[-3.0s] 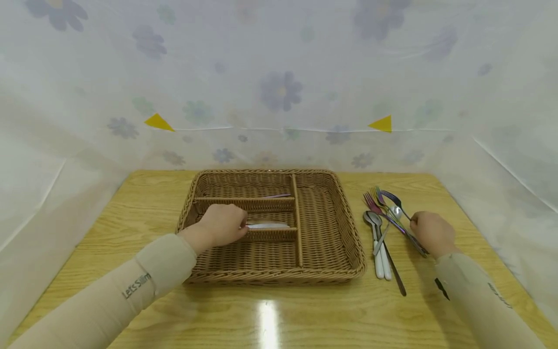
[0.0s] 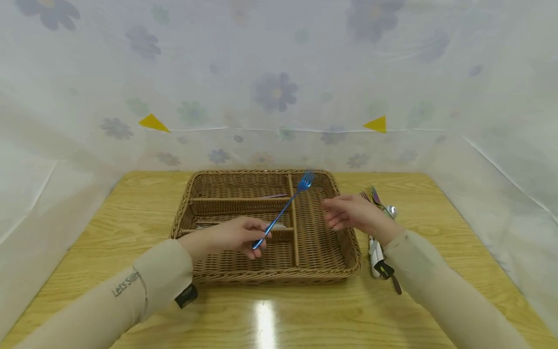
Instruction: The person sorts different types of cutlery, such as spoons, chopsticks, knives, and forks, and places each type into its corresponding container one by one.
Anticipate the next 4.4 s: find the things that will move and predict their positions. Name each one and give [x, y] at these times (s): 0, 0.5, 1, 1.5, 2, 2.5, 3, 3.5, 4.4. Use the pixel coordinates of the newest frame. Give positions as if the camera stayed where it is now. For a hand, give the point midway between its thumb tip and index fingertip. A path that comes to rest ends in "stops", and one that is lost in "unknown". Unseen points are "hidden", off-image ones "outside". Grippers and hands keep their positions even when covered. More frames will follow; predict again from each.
blue fork: [282, 211] [247, 234] [238, 257] stops
rainbow fork with plain handle: [393, 220] [393, 220] [393, 220] [393, 220] [393, 220] [393, 220] [396, 215] [375, 204] [321, 204]
left hand: [271, 237] [219, 240] [205, 255] [201, 260] [208, 264] [221, 257] [229, 254] [252, 244] [297, 232]
right hand: [327, 205] [358, 206] [382, 203] [399, 208] [399, 224] [398, 226] [397, 220] [374, 203] [321, 206]

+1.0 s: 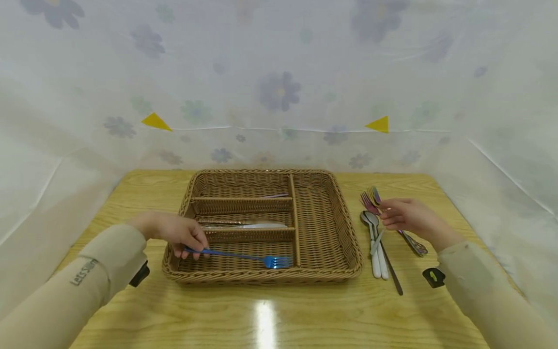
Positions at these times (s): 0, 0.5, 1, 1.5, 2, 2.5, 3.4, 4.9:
rainbow fork with plain handle: [395, 220] [395, 220] [395, 220] [395, 221] [397, 216] [377, 205] [322, 204] [259, 212]
left hand: [206, 254] [202, 259] [209, 263] [222, 256] [230, 254] [253, 243] [298, 232] [236, 228]
right hand: [384, 203] [401, 208] [401, 225] [399, 227] [399, 220] [376, 204] [323, 206] [342, 201]

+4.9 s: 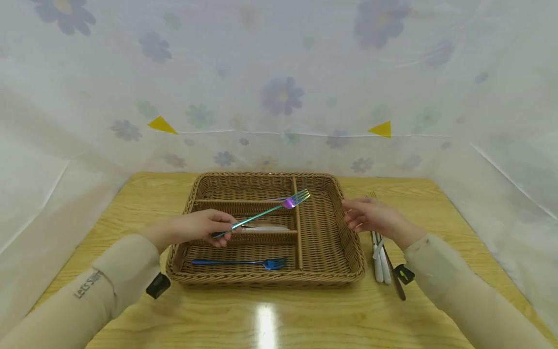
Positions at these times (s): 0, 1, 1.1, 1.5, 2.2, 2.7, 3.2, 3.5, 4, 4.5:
rainbow fork with plain handle: [262, 214] [241, 259] [241, 259] [239, 266] stops
ornate iridescent purple fork: [393, 227] [393, 227] [393, 227] [393, 227] [392, 226] [392, 225] [389, 222] [383, 214] [364, 208] [342, 207]
left hand: [239, 230] [213, 258] [211, 260] [214, 264] [225, 259] [228, 260] [230, 262] [239, 253] [259, 236] [274, 237]
right hand: [344, 205] [386, 203] [390, 205] [396, 219] [404, 231] [399, 232] [390, 223] [380, 215] [363, 208] [343, 204]

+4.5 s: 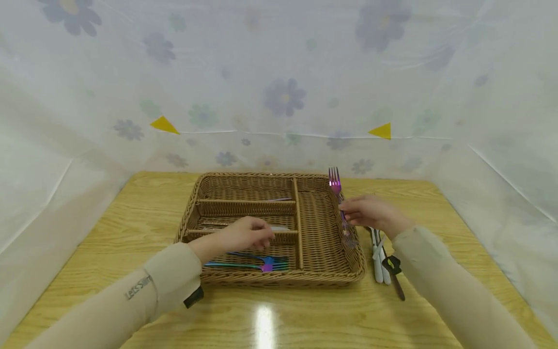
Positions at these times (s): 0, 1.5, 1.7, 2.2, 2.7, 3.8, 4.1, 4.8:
ornate iridescent purple fork: [342, 207] [285, 202] [271, 201] [244, 231] [239, 255] stops
gold fork: [394, 227] [394, 227] [394, 227] [394, 227] [394, 227] [394, 227] [397, 230] [383, 221]
left hand: [275, 237] [288, 235] [268, 232] [219, 237] [212, 248] [220, 248] [229, 248] [241, 246]
right hand: [343, 205] [318, 200] [332, 200] [368, 197] [380, 199] [399, 231] [402, 235] [389, 227]

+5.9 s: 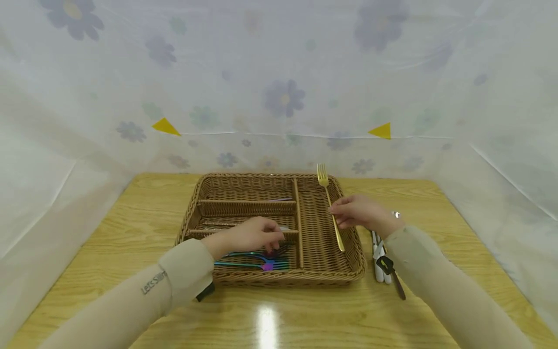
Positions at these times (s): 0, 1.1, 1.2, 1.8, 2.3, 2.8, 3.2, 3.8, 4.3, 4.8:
gold fork: [331, 208] [297, 213] [292, 210] [252, 225] [242, 254] [241, 258] [241, 259] [241, 260] [201, 261] [201, 261]
all-silver spoon: [396, 215] [396, 215] [396, 215] [396, 215] [396, 215] [396, 215] [396, 215] [382, 235] [385, 227] [383, 216]
left hand: [286, 240] [301, 242] [294, 243] [227, 242] [210, 253] [205, 256] [212, 261] [213, 265] [216, 262] [219, 256]
right hand: [332, 212] [299, 210] [304, 206] [351, 197] [368, 200] [384, 209] [387, 241] [386, 241] [383, 232] [382, 226]

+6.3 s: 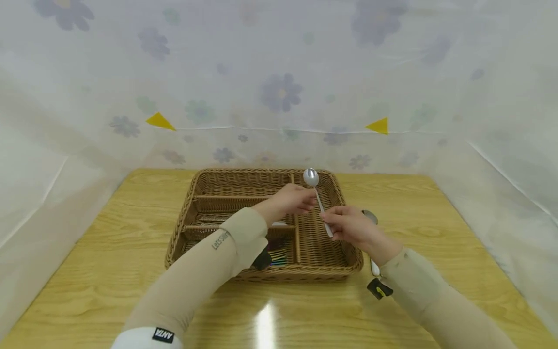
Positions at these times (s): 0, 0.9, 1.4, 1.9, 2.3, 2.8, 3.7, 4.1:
all-silver spoon: [319, 203] [317, 208] [317, 217] [319, 225] [321, 232] stops
white-handled spoon: [378, 245] [378, 245] [378, 245] [378, 245] [378, 245] [377, 247] [379, 224] [374, 217]
left hand: [319, 196] [318, 203] [320, 214] unknown
right hand: [324, 218] [354, 209] [371, 209] [381, 214] [385, 249] [381, 259] [376, 240] [372, 233]

